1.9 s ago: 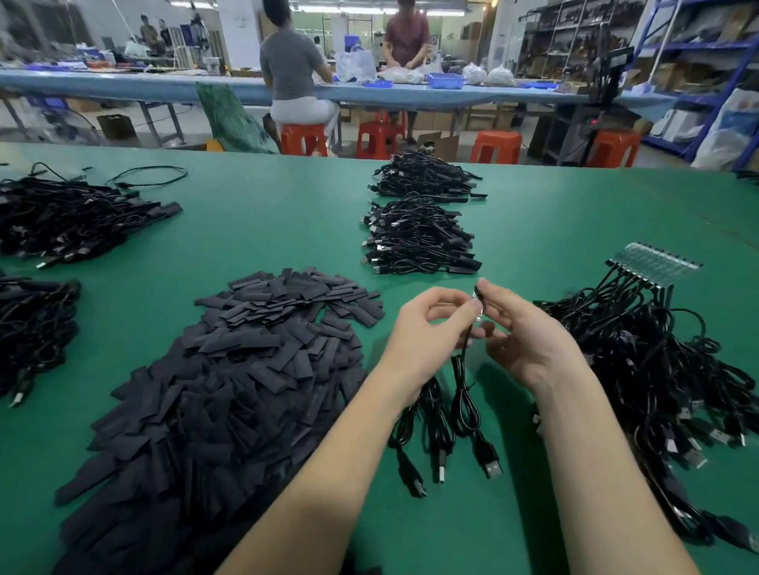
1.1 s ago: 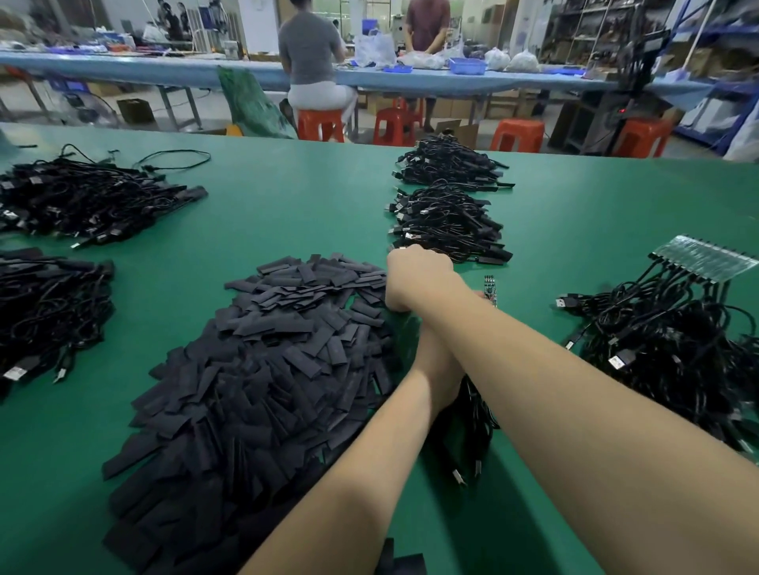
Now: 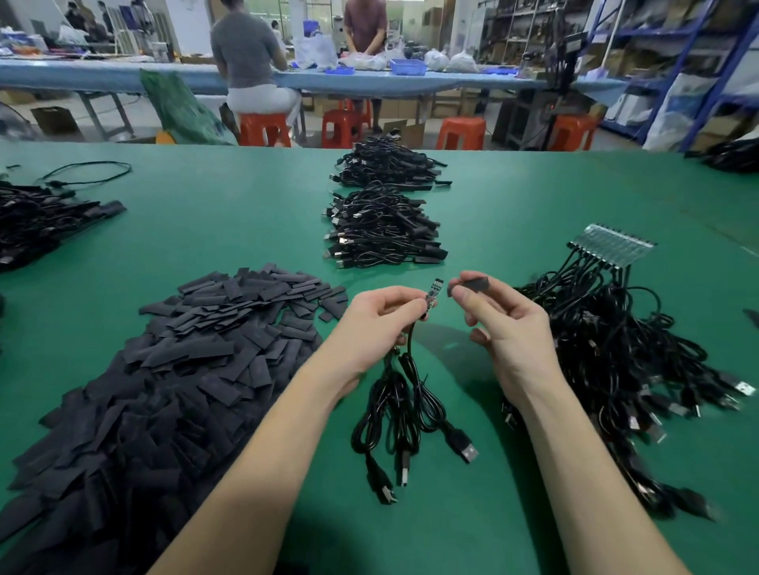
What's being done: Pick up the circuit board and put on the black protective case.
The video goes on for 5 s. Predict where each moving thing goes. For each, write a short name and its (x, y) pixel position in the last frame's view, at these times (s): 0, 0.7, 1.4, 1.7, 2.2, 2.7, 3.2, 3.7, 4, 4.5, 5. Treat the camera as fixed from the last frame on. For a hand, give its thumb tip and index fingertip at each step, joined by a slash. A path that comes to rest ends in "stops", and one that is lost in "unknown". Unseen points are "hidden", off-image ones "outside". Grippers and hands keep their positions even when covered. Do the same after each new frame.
black USB cable with circuit board: (426, 402) (421, 406) (420, 407) (422, 402) (420, 399) (421, 394) (424, 395) (422, 395) (424, 394) (423, 392) (432, 388)
black protective sleeve: (471, 286) (463, 295) (460, 320) (460, 298) (456, 297) (453, 296) (461, 295) (452, 299) (458, 298) (457, 296) (455, 284)
left hand: (422, 303)/(431, 300) (418, 318)/(427, 315) (419, 332)/(427, 333) (427, 312)/(427, 303) (433, 323)/(430, 316) (429, 320)/(424, 307) (435, 314)/(431, 305) (429, 317)/(425, 309) (435, 315)/(433, 305) (435, 310)/(434, 300) (444, 305)/(439, 296)
right hand: (453, 291)/(459, 280) (453, 301)/(451, 286) (446, 339)/(441, 319) (450, 307)/(443, 296) (448, 302)/(437, 293) (446, 299)/(436, 295) (452, 295)/(443, 293) (441, 301)/(435, 297) (451, 297)/(440, 294) (443, 298)/(435, 297) (455, 278)/(459, 258)

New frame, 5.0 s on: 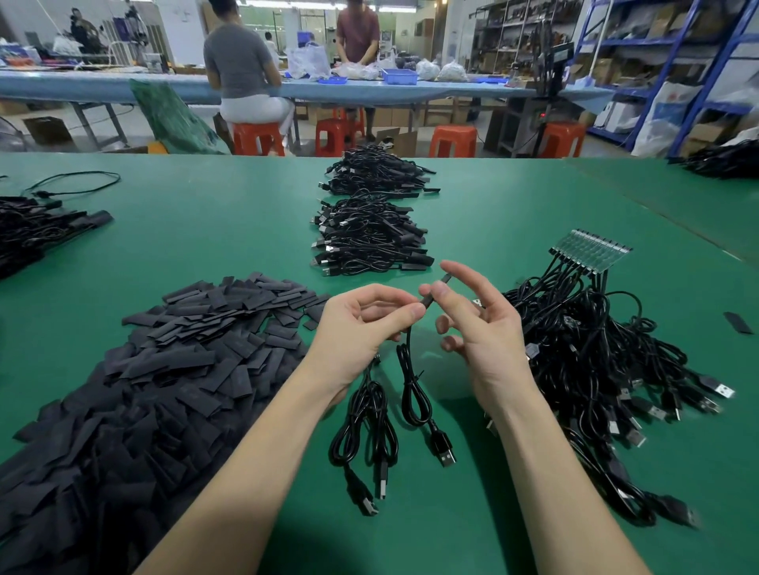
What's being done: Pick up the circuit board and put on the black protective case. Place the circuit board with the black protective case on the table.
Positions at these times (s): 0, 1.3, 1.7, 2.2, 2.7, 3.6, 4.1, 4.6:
black USB cable with circuit board: (414, 395) (421, 391) (410, 314) (390, 249) hidden hidden hidden hidden
black USB cable with circuit board: (382, 429) (382, 429) (382, 429) (382, 429) (381, 428) (403, 403) (404, 412) (404, 422)
black USB cable with circuit board: (347, 434) (347, 434) (347, 434) (347, 434) (349, 433) (369, 405) (368, 411) (370, 420)
black protective sleeve: (435, 290) (440, 293) (445, 234) (413, 258) hidden hidden hidden hidden
left hand: (425, 312)/(420, 303) (426, 324)/(422, 315) (425, 259)/(424, 254) (386, 238)/(387, 237) (370, 282)/(370, 285) (400, 319)/(394, 319) (394, 300)/(396, 304) (403, 305)/(410, 305)
right hand: (435, 285)/(440, 264) (441, 284)/(451, 268) (475, 266)/(488, 251) (418, 315)/(415, 322) (360, 347)/(390, 360) (405, 306)/(407, 323) (400, 302)/(402, 310) (404, 301)/(398, 308)

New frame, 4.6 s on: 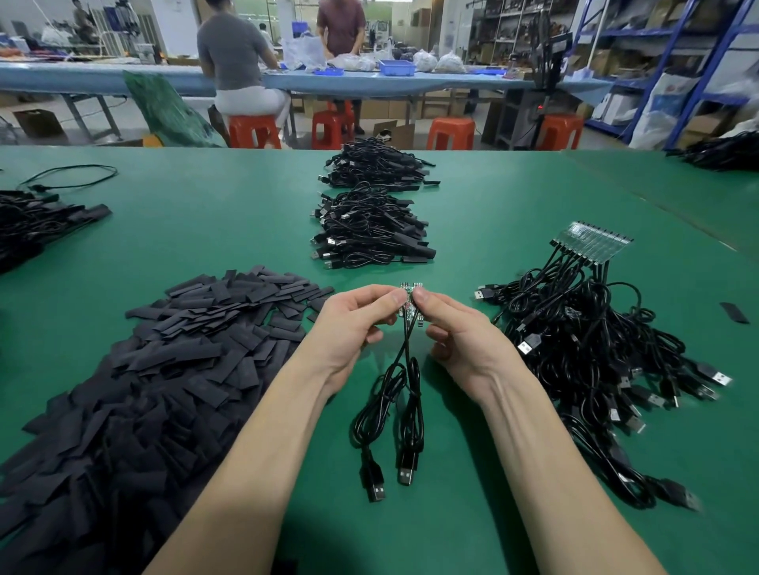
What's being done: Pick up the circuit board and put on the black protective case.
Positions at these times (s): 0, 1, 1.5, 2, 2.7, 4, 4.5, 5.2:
black USB cable with circuit board: (410, 409) (426, 404) (424, 402) (419, 399) (398, 399) (395, 409) (395, 376) (395, 376)
black protective sleeve: hidden hidden hidden hidden (445, 288) (439, 307) (457, 287) (454, 288)
left hand: (407, 296)/(413, 296) (412, 296)/(412, 295) (407, 312)/(401, 306) (395, 313)/(393, 303) (398, 302)/(397, 300) (417, 318)/(418, 314) (417, 311)/(412, 297) (421, 310)/(422, 303)
right hand: (408, 292)/(401, 299) (430, 274)/(429, 281) (350, 274)/(351, 273) (329, 270)/(329, 269) (431, 295)/(437, 280) (430, 319)/(426, 302) (446, 293)/(443, 282) (447, 289)/(438, 283)

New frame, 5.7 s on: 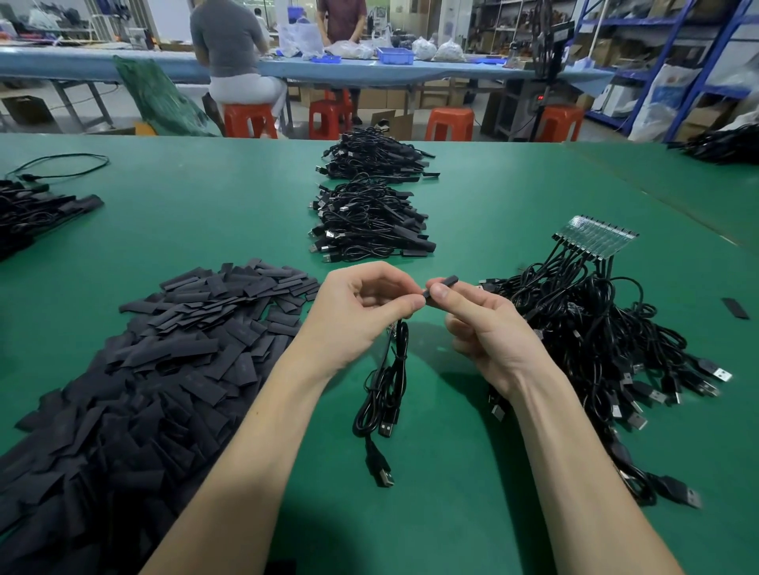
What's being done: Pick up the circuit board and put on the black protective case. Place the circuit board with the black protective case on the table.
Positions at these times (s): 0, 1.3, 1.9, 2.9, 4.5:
black USB cable with circuit board: (395, 370) (396, 361) (415, 349) (383, 221) hidden
black USB cable with circuit board: (370, 411) (370, 411) (370, 411) (370, 411) (390, 382)
black protective sleeve: (441, 288) (434, 277) (468, 267) (415, 217) hidden
left hand: (421, 306)/(418, 297) (421, 301)/(414, 291) (438, 328)/(428, 320) (365, 213)/(369, 211) (438, 320)/(424, 311)
right hand: (434, 291)/(423, 289) (441, 266)/(443, 249) (470, 257)/(483, 241) (439, 278)/(430, 281) (427, 294)/(426, 303)

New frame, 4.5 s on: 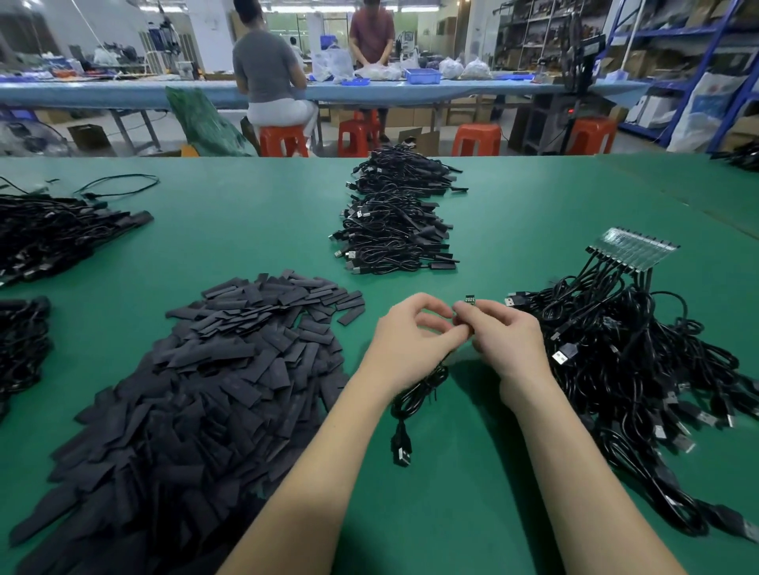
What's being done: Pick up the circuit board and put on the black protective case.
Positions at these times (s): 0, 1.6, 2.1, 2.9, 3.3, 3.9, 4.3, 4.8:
black USB cable with circuit board: (420, 389) (385, 392) (403, 385) (407, 388) (405, 388) (397, 387) (412, 369) (401, 371)
black protective sleeve: hidden (419, 235) (484, 280) (493, 280) (494, 288) (483, 295) (480, 288) (473, 288)
left hand: (466, 332)/(451, 322) (446, 326)/(444, 322) (451, 318)/(450, 318) (453, 313)/(453, 316) (453, 324)/(454, 324) (453, 323)/(454, 323) (453, 312)/(444, 301) (455, 321)/(451, 314)
right hand: (455, 305)/(454, 315) (417, 244)/(427, 251) (477, 282)/(487, 284) (482, 285)/(482, 274) (485, 296)/(480, 286) (477, 305)/(471, 293) (475, 289)/(469, 285) (470, 293)/(461, 287)

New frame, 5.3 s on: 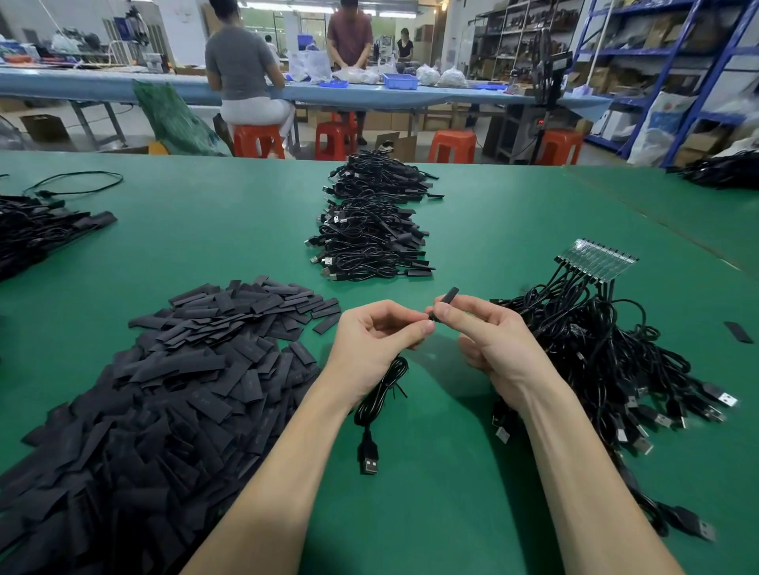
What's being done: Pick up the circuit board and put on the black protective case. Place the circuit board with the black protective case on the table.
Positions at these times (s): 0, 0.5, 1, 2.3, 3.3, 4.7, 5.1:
black USB cable with circuit board: (381, 389) (385, 377) (384, 378) (387, 372) (411, 320) (370, 265) hidden
black protective sleeve: (445, 302) (450, 299) (442, 303) (435, 298) (475, 280) (421, 273) hidden
left hand: (432, 330)/(430, 324) (428, 325)/(424, 319) (428, 325)/(427, 319) (425, 319)/(420, 313) (425, 326)/(412, 313) (381, 269)/(372, 260) (504, 243)/(488, 250)
right hand: (437, 307)/(431, 304) (443, 301)/(438, 303) (433, 309)/(428, 311) (439, 291)/(440, 279) (479, 274)/(493, 263) (450, 294)/(448, 295) (497, 290)/(499, 285)

